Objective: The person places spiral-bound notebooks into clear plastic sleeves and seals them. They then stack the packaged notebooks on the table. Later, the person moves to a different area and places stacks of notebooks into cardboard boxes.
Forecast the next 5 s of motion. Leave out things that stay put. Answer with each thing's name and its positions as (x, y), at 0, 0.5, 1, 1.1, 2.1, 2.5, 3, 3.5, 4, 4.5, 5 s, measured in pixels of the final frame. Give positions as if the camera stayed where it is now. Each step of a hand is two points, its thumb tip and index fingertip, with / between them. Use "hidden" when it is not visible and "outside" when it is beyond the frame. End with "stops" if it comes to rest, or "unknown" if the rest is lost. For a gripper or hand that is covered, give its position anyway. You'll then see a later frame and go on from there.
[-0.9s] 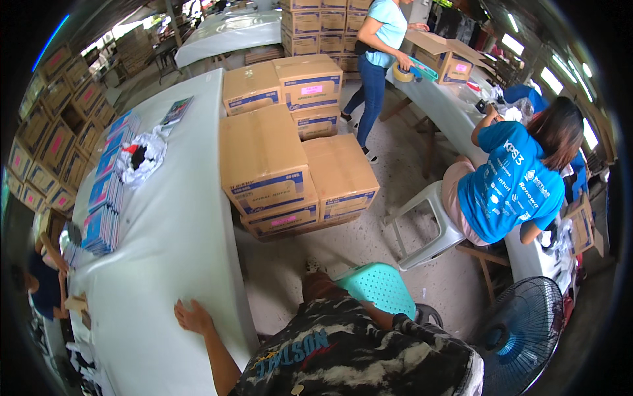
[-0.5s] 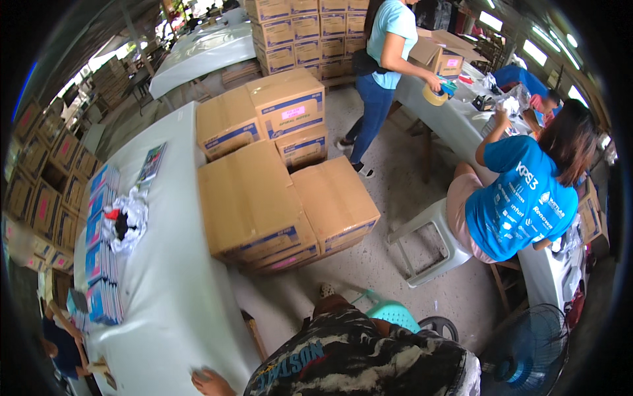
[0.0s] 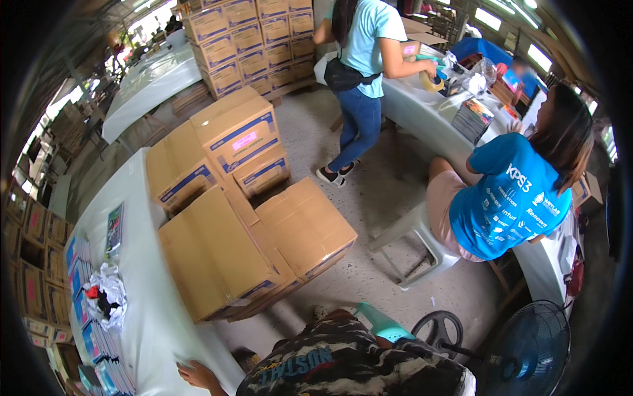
teal plastic stool: (386, 325) (386, 325) (383, 353) (385, 354) outside hidden hidden hidden hidden (285, 298) (285, 298)
left hand: (189, 364)/(176, 366) (206, 269)/(190, 263) (231, 232)/(221, 219) (232, 228)/(223, 214) (233, 228)/(224, 215) (248, 240)/(232, 224) (234, 252)/(221, 242) (239, 253)/(221, 241) (241, 259)/(221, 265) (250, 257)/(235, 273) (246, 127)/(234, 140)
right hand: (358, 335)/(361, 334) (362, 340)/(364, 341) (359, 370)/(349, 374) (364, 370)/(357, 371) outside (377, 339)/(384, 343) (416, 299)/(416, 293) (414, 267)/(414, 264) (383, 209)/(382, 206) (325, 146)/(320, 143) (306, 127)/(303, 128)

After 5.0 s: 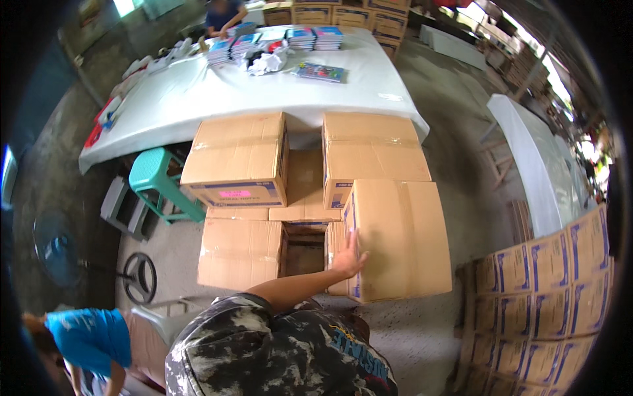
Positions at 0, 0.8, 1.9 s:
left hand: (366, 255)/(352, 231) (384, 252)/(369, 235) (400, 267)/(400, 245)
right hand: (365, 345)/(371, 342) (446, 290)/(444, 283) (420, 284)/(422, 273)

